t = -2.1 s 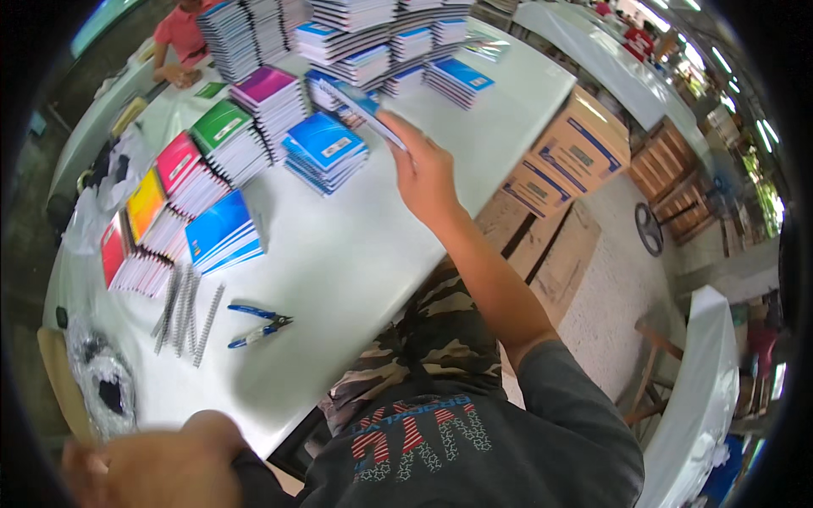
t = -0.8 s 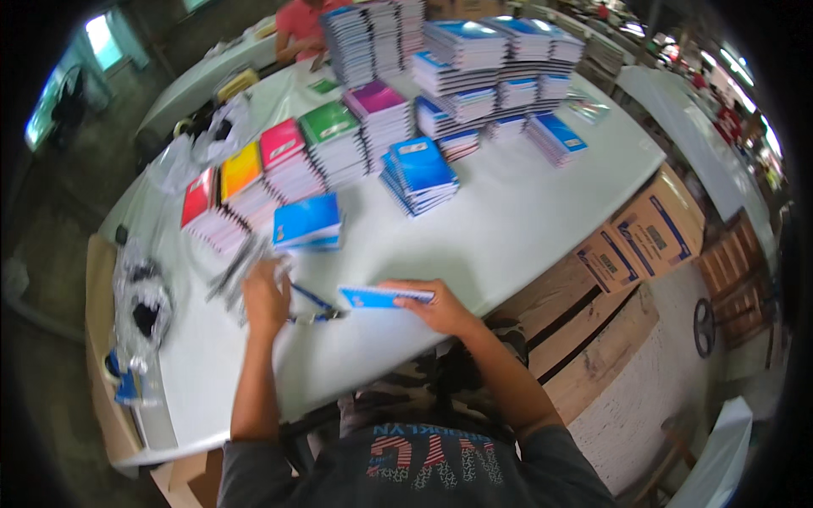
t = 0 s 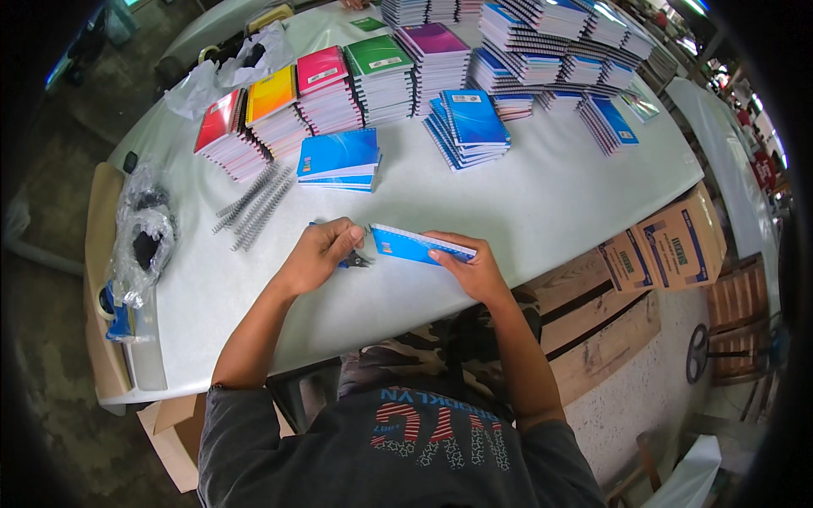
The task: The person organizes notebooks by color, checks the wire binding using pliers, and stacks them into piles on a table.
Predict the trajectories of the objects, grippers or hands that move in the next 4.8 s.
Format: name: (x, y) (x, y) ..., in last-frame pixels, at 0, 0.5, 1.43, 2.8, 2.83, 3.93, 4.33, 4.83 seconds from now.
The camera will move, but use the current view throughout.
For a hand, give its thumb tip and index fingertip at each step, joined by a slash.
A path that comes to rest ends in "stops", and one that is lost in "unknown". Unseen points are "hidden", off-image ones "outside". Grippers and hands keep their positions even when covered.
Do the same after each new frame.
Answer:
blue notebook: (414, 246) (414, 247) (377, 283) (400, 260) (399, 263) (427, 274) (419, 281) (472, 251)
wire spiral coil: (360, 234) (365, 231) (327, 256) (374, 229) (367, 229) (426, 233) (426, 256) (465, 243)
left hand: (358, 231)/(355, 247) (359, 238)/(364, 222) (361, 265)/(299, 214) (417, 355)/(411, 282) (414, 359)/(415, 296) (410, 236)/(419, 225) (404, 258)/(403, 249) (421, 300)/(420, 275)
right hand: (433, 253)/(426, 236) (427, 259)/(417, 237) (405, 304)/(385, 268) (413, 285)/(408, 252) (413, 286)/(407, 254) (435, 252)/(438, 244) (426, 268)/(432, 254) (508, 181)/(489, 194)

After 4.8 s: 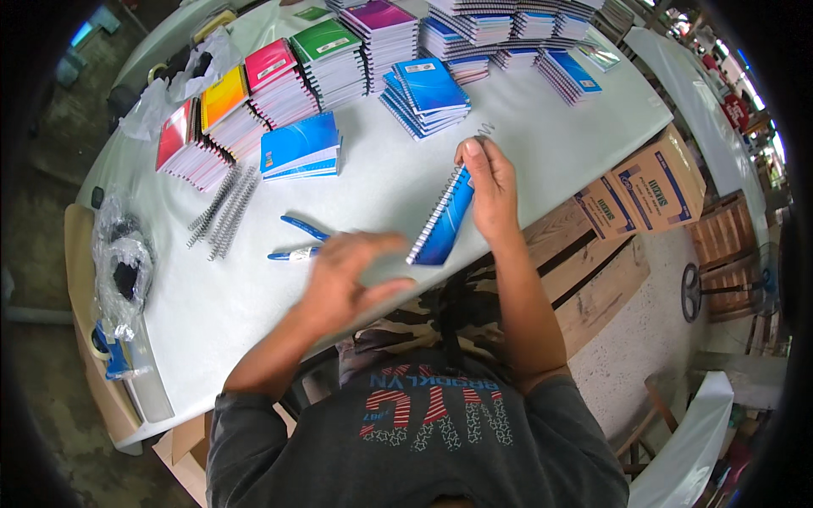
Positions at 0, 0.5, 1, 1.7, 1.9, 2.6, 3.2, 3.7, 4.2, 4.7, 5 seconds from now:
blue notebook: (443, 218) (414, 261) (417, 260) (418, 261) (419, 261) (418, 257) (418, 258) (408, 220) (448, 194) (441, 239) (448, 113)
wire spiral coil: (436, 212) (405, 266) (409, 265) (410, 266) (410, 265) (410, 264) (409, 267) (390, 222) (454, 226) (457, 262) hidden
blue-handled pliers: (302, 241) (334, 263) (346, 294) (357, 282) (357, 281) (337, 260) (293, 248) stops
left hand: (400, 276)/(395, 251) (332, 280)/(317, 267) (335, 274)/(368, 289) (352, 251)/(376, 284) (353, 248)/(376, 284) (333, 278)/(328, 251) (170, 230)/(157, 227) (385, 246)/(383, 232) (455, 263)/(459, 206) (409, 286)/(427, 254) (377, 220)/(363, 186)
right hand: (470, 143)/(452, 160) (354, 229)/(378, 245) (355, 226)/(379, 242) (358, 226)/(368, 236) (358, 224)/(367, 235) (359, 216)/(370, 237) (368, 234)/(372, 238) (378, 174)/(383, 143) (467, 160)/(467, 165) (454, 262)/(450, 238) (483, 115)/(481, 118)

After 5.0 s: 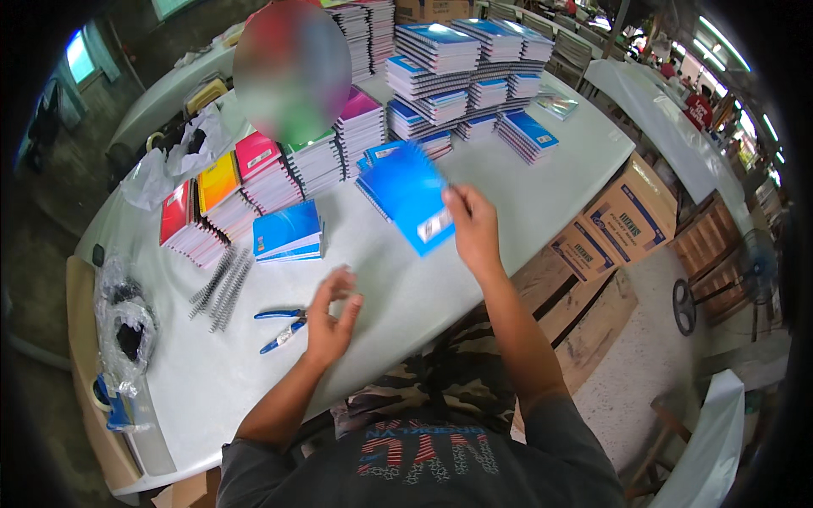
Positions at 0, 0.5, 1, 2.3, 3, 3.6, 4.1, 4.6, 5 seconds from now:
blue notebook: (413, 197) (392, 167) (350, 248) (423, 252) (422, 255) (418, 224) hidden hidden hidden
green spiral notebook: (309, 140) (309, 140) (309, 140) (393, 227) (389, 258) (360, 268) (377, 293) (368, 292) hidden
pink spiral notebook: (258, 154) (258, 154) (258, 154) (258, 154) (255, 137) (392, 260) (402, 294) (392, 295) hidden
yellow spiral notebook: (217, 182) (217, 182) (217, 182) (217, 182) (217, 182) (214, 176) (403, 243) (393, 246) (387, 212)
red spiral notebook: (175, 212) (175, 212) (175, 212) (175, 212) (175, 212) (175, 212) (175, 212) (175, 202) (400, 248)
left hand: (359, 298)/(345, 269) (375, 313)/(378, 296) (328, 250)/(332, 235) (381, 249)/(361, 236) (258, 161)/(254, 151) (217, 189)/(204, 183) (249, 210)/(232, 189) (183, 215)/(182, 205) (379, 294)/(397, 272)
right hand: (443, 196)/(443, 197) (392, 195)/(397, 171) (385, 270)/(377, 260) (425, 242)/(405, 230) (411, 256)/(399, 243) (406, 250)/(391, 241) (421, 250)/(406, 238) (415, 249)/(398, 241) (429, 238)/(405, 232)

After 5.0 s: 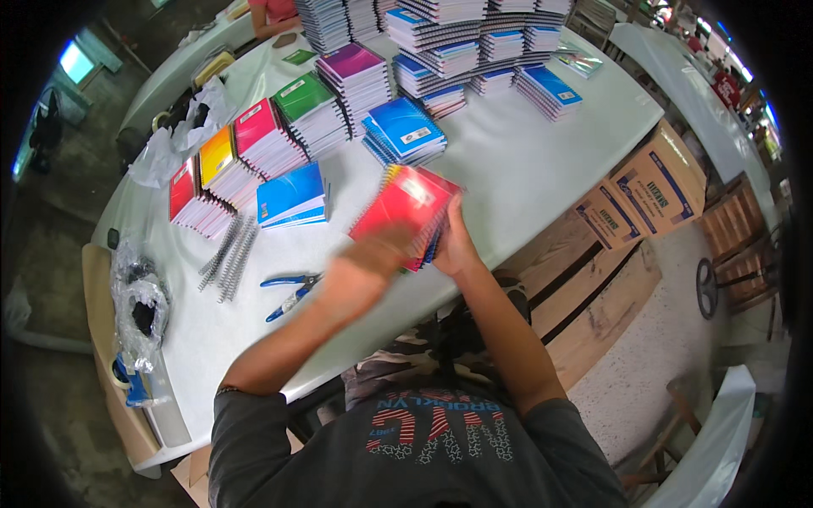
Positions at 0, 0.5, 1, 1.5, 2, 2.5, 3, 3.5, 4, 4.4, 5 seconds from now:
yellow spiral notebook: (394, 171) hidden hidden hidden hidden (381, 209) (380, 209) (383, 206) (385, 207) hidden hidden
red spiral notebook: (406, 210) (382, 230) (388, 234) (398, 221) (413, 213) (386, 227) (383, 227) (386, 223) (389, 228) (382, 242) (394, 270)
green spiral notebook: (304, 97) (304, 97) (304, 97) (304, 97) (339, 115) (418, 216) (420, 219) (418, 216) (416, 216) (410, 236) (411, 225)
purple spiral notebook: (352, 61) (352, 61) (352, 61) (352, 61) (352, 61) (352, 61) (352, 61) (351, 59) (351, 49) (382, 163) (362, 188)
left hand: (386, 258)/(404, 235) (386, 241)/(371, 196) (399, 249)/(382, 206) (271, 146)/(251, 120) (312, 116)/(304, 113) (279, 136)/(268, 107) (268, 145)/(260, 128) (355, 83)/(350, 64) (339, 62)/(335, 58) (367, 128)/(359, 120) (387, 171)/(380, 157)
right hand: (440, 198)/(415, 191) (399, 237)/(416, 181) (394, 246)/(404, 210) (418, 213)/(406, 204) (441, 198)/(413, 196) (439, 210)/(417, 208) (427, 212)/(412, 207) (425, 210)/(412, 206) (426, 208)/(409, 203) (437, 196)/(405, 202) (433, 203)/(397, 212)

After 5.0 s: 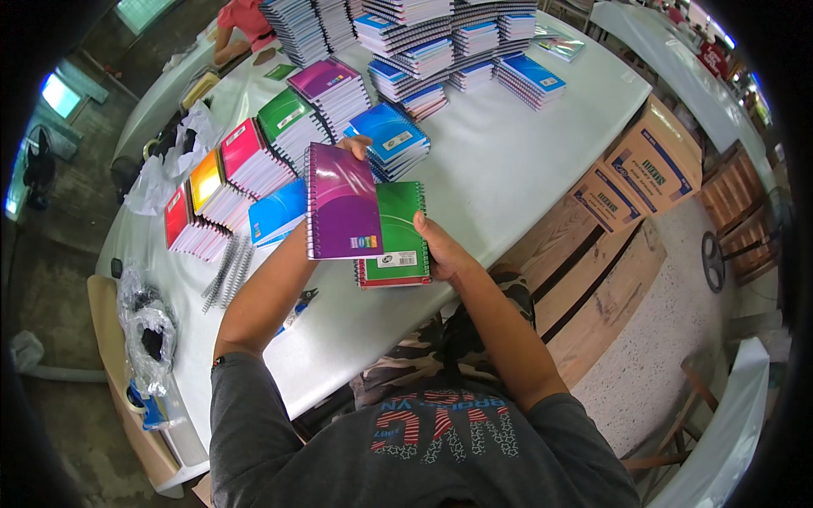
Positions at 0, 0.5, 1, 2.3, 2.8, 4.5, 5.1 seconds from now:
blue notebook: hidden hidden hidden hidden (491, 173) (528, 52) (528, 52)
green spiral notebook: (400, 231) (422, 213) (415, 205) hidden hidden hidden hidden
purple spiral notebook: (343, 203) (384, 222) (390, 265) hidden hidden hidden hidden
purple spiral notebook: (323, 77) (323, 77) (374, 204) (402, 243) hidden hidden hidden
blue spiral notebook: (387, 132) (387, 132) (387, 132) (387, 132) (387, 132) (387, 132) (417, 195)
left hand: (369, 181)/(360, 167) (352, 102)/(351, 80) (357, 164)/(354, 157) (403, 264)/(380, 219) (443, 205)/(451, 166) (420, 170)/(416, 145) (368, 123)/(367, 112)
right hand: (418, 209)/(385, 220) (404, 224)/(386, 220) (427, 195)/(389, 209) (396, 261)/(409, 202) (524, 186)/(493, 183) (482, 139)/(485, 123) (413, 197)/(409, 179)

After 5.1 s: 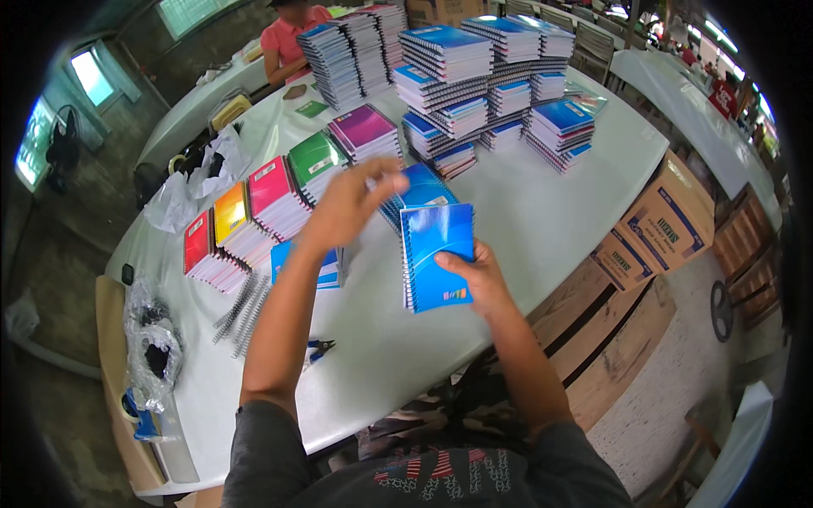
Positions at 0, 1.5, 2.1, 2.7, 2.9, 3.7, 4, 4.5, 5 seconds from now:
blue spiral notebook: (438, 257) (418, 334) (385, 283) (371, 293) (357, 297) (348, 332) hidden hidden hidden
green spiral notebook: (316, 157) (413, 289) (406, 309) (397, 303) (383, 306) (439, 367) hidden hidden hidden
pink spiral notebook: (269, 184) (269, 184) (269, 184) (267, 179) (243, 180) (384, 334) (376, 311) (384, 324) (389, 306)
left hand: (397, 184)/(396, 170) (391, 323)/(402, 301) (386, 334)/(369, 296) (278, 200)/(278, 186) (237, 192)/(236, 186) (359, 311)/(353, 300) (339, 300)/(340, 270) (385, 332)/(372, 301) (230, 234)/(213, 210)
right hand: (436, 262)/(433, 242) (442, 265)/(400, 273) (409, 303)/(406, 291) (407, 292)/(400, 284) (396, 295)/(387, 284) (414, 284)/(380, 313) (380, 322)/(385, 286) (380, 332)/(389, 299) (395, 295)/(385, 294)

